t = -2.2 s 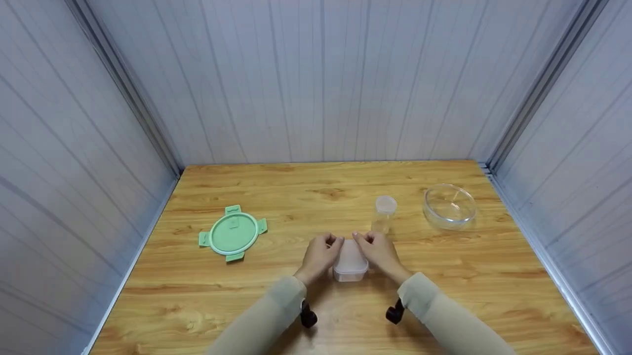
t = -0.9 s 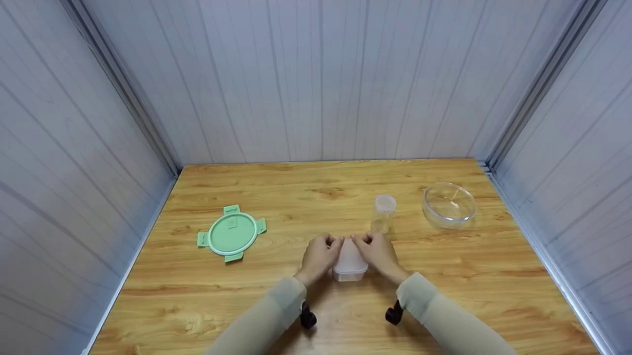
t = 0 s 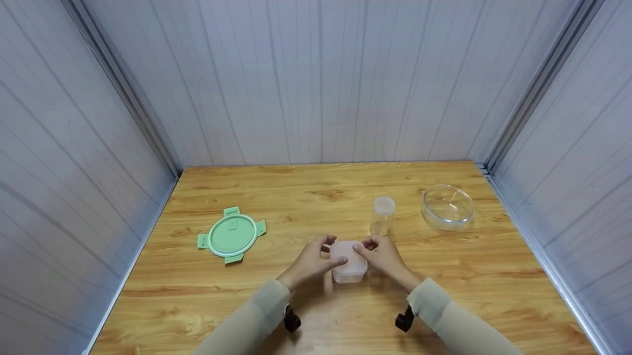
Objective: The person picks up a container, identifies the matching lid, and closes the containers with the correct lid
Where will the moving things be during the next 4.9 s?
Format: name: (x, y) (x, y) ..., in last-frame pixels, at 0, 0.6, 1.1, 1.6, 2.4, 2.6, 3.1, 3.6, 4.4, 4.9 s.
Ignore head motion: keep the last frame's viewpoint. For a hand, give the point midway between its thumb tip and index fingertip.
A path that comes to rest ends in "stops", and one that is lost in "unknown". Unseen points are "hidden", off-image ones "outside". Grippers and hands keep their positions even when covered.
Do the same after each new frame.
translucent square plastic container with lid: (349, 260) (348, 260) (347, 258) (340, 249) (332, 228) (330, 224) (328, 217) stops
left hand: (339, 246) (339, 257) (338, 256) (330, 244) (321, 225) (319, 221) (316, 214) (315, 213) (315, 216) (314, 209)
right hand: (354, 245) (356, 251) (354, 251) (348, 240) (342, 221) (340, 218) (337, 211) stops

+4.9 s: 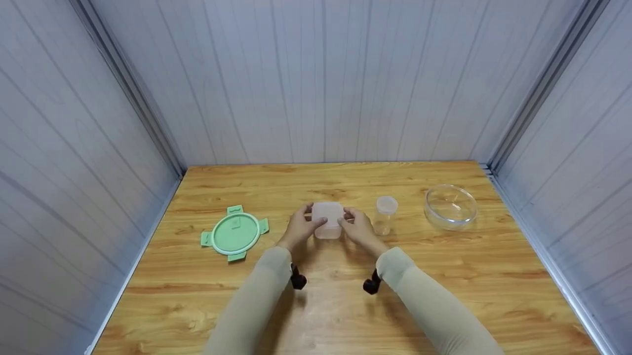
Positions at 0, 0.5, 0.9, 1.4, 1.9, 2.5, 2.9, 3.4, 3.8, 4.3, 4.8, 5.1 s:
right hand: (338, 212) (339, 217) (340, 220) (342, 223) (348, 223) (357, 223) (366, 223) (376, 220) (390, 215) (405, 211) (419, 210) (428, 210)

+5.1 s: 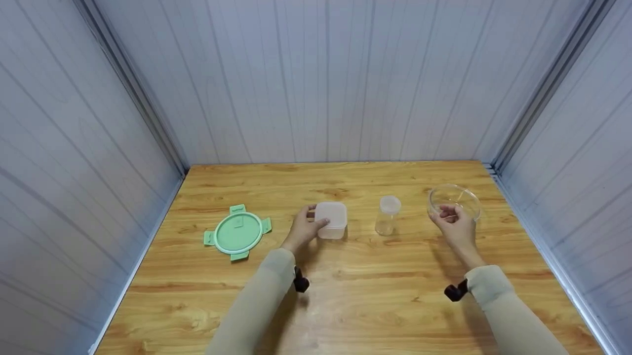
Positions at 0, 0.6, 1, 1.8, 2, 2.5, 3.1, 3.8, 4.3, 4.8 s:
right hand: (431, 210) (450, 211) (456, 211) (466, 209) (468, 208) (470, 207) (468, 212) stops

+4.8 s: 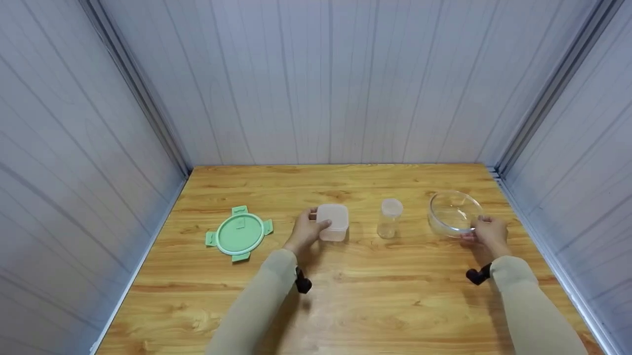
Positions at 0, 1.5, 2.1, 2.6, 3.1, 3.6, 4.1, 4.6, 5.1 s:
round clear glass bowl: (455, 214) (452, 206) (447, 201) (442, 197) (433, 195) (422, 198) (407, 204) (395, 214) (383, 224)
right hand: (473, 218) (468, 211) (464, 206) (458, 202) (449, 197) (440, 197) (424, 200) (413, 208) (402, 217)

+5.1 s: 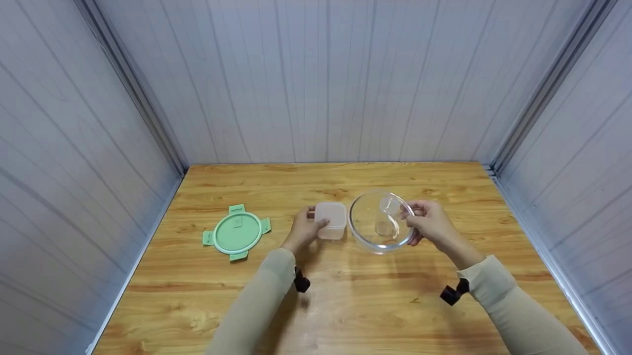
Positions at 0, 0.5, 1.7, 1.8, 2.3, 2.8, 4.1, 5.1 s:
round clear glass bowl: (381, 222) (378, 230) (366, 248) (365, 250) (360, 257) (356, 262) (352, 271) (352, 271)
left hand: (320, 212) (320, 211) (323, 224) (325, 227) (331, 240) (328, 248) (324, 257) (318, 253)
right hand: (400, 215) (397, 223) (384, 238) (383, 240) (378, 247) (374, 251) (366, 259) (366, 261)

